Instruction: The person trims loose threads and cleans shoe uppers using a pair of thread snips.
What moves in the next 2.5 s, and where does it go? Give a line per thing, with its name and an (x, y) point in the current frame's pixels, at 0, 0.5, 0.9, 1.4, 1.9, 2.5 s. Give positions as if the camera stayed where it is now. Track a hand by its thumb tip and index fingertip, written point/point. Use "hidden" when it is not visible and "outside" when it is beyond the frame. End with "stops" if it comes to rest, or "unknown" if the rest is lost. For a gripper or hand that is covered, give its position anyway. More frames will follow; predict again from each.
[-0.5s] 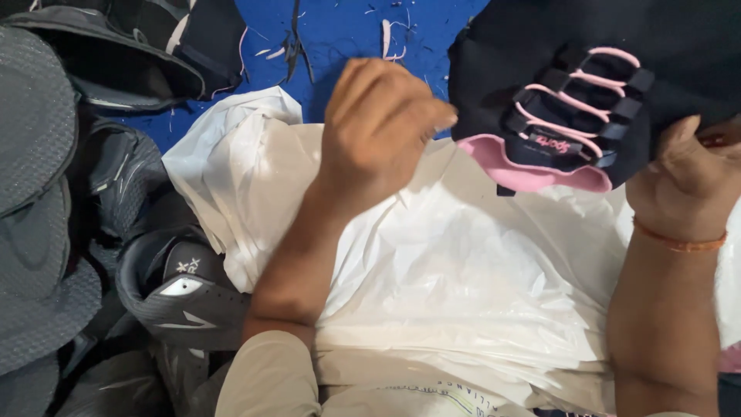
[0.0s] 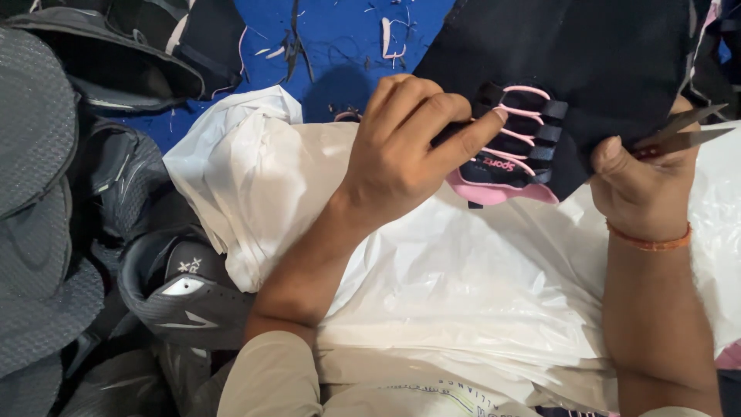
black shoe upper with pink laces: (550, 93) (548, 100) (543, 101) (530, 109) (520, 114) (526, 112)
metal thread snips: (677, 133) (679, 135) (664, 140) (663, 134) (635, 154) (640, 151)
left hand: (473, 129)/(496, 115) (471, 137)/(473, 125) (466, 141)/(484, 133) (448, 150)/(469, 150) (487, 143)/(483, 126) (492, 158)/(484, 141)
right hand: (607, 146)/(630, 115) (604, 147)/(625, 108) (597, 149)/(609, 114) (601, 151)/(616, 135) (575, 169)/(582, 162) (573, 164)/(576, 142)

